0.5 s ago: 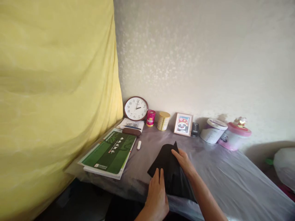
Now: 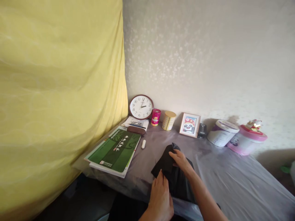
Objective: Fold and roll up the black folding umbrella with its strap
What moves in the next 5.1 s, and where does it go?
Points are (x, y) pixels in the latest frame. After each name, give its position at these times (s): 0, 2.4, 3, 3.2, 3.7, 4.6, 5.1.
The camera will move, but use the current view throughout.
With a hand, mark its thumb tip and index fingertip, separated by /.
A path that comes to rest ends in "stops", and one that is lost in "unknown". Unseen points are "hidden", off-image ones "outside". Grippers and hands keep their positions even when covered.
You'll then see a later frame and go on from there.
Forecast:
left hand: (168, 197)/(166, 174) (161, 189)/(169, 172) (162, 193)/(169, 171) (162, 193)/(168, 171) (163, 196)/(168, 171) (162, 197)/(163, 178) (165, 195)/(171, 172)
right hand: (169, 152)/(168, 151) (204, 167)/(200, 168) (197, 172)/(194, 175) (196, 167)/(193, 173) (190, 158)/(187, 163) (167, 152)/(167, 149) (165, 156)/(161, 156)

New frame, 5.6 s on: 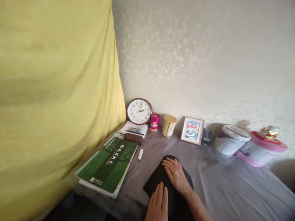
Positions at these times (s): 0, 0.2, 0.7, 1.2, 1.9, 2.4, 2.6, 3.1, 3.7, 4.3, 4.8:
left hand: (158, 205)/(166, 189) (158, 206)/(165, 188) (158, 208)/(165, 187) outside/(161, 186) outside/(161, 186) outside/(159, 187) outside/(159, 187) (158, 220)/(158, 192) (166, 219)/(168, 193) (156, 218)/(164, 189) outside/(162, 187)
right hand: (166, 167)/(161, 165) (167, 160)/(162, 159) (191, 169)/(187, 166) (196, 185)/(192, 187) (190, 174)/(187, 176) (179, 162)/(175, 162) (174, 159)/(171, 159) (164, 161)/(166, 159) (159, 169)/(155, 174) (165, 170)/(160, 167) (170, 156)/(167, 154)

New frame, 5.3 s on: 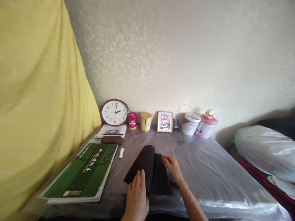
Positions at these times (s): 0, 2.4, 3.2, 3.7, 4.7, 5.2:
black folding umbrella: (149, 171) (156, 172) stops
left hand: (139, 197)/(143, 171) (145, 196)/(142, 172) (145, 196)/(143, 173) (146, 199)/(145, 173) (141, 199)/(147, 174) (140, 198)/(147, 174)
right hand: (165, 159)/(161, 157) (169, 171)/(165, 169) (169, 164)/(169, 166) (151, 155)/(151, 152) (145, 164)/(142, 166) (149, 150)/(146, 152)

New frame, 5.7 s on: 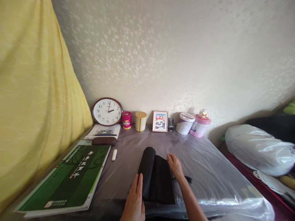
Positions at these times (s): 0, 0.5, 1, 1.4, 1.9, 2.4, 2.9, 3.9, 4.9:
left hand: (138, 203)/(141, 175) (138, 202)/(140, 175) (137, 204)/(140, 175) (138, 205)/(140, 175) (136, 201)/(138, 182) (142, 196)/(144, 181) (140, 196)/(144, 180) (142, 195)/(140, 174) (138, 205)/(140, 175)
right hand: (168, 156)/(165, 156) (166, 168)/(166, 167) (160, 157)/(157, 155) (146, 154)/(147, 149) (139, 159)/(140, 152) (138, 167)/(132, 166) (142, 170)/(138, 168) (166, 156)/(163, 154) (155, 162)/(154, 158)

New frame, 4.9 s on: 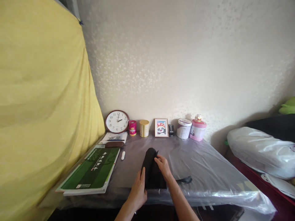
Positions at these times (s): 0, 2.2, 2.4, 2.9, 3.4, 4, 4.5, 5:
right hand: (155, 158)/(155, 156) (152, 150)/(150, 149) (146, 158)/(142, 157) (167, 158)/(164, 158) (157, 161)/(158, 159) (148, 161)/(149, 156) (143, 164)/(140, 167) (146, 165)/(143, 163)

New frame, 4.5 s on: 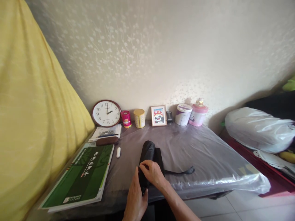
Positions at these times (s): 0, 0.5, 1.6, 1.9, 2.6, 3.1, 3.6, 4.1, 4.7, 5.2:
right hand: (142, 165)/(139, 167) (146, 165)/(142, 162) (159, 143)/(157, 143) (162, 152)/(160, 153) (154, 154)/(151, 151) (154, 157)/(150, 152) (146, 161)/(141, 162) (138, 162)/(135, 163) (139, 161)/(135, 160) (140, 146)/(138, 148)

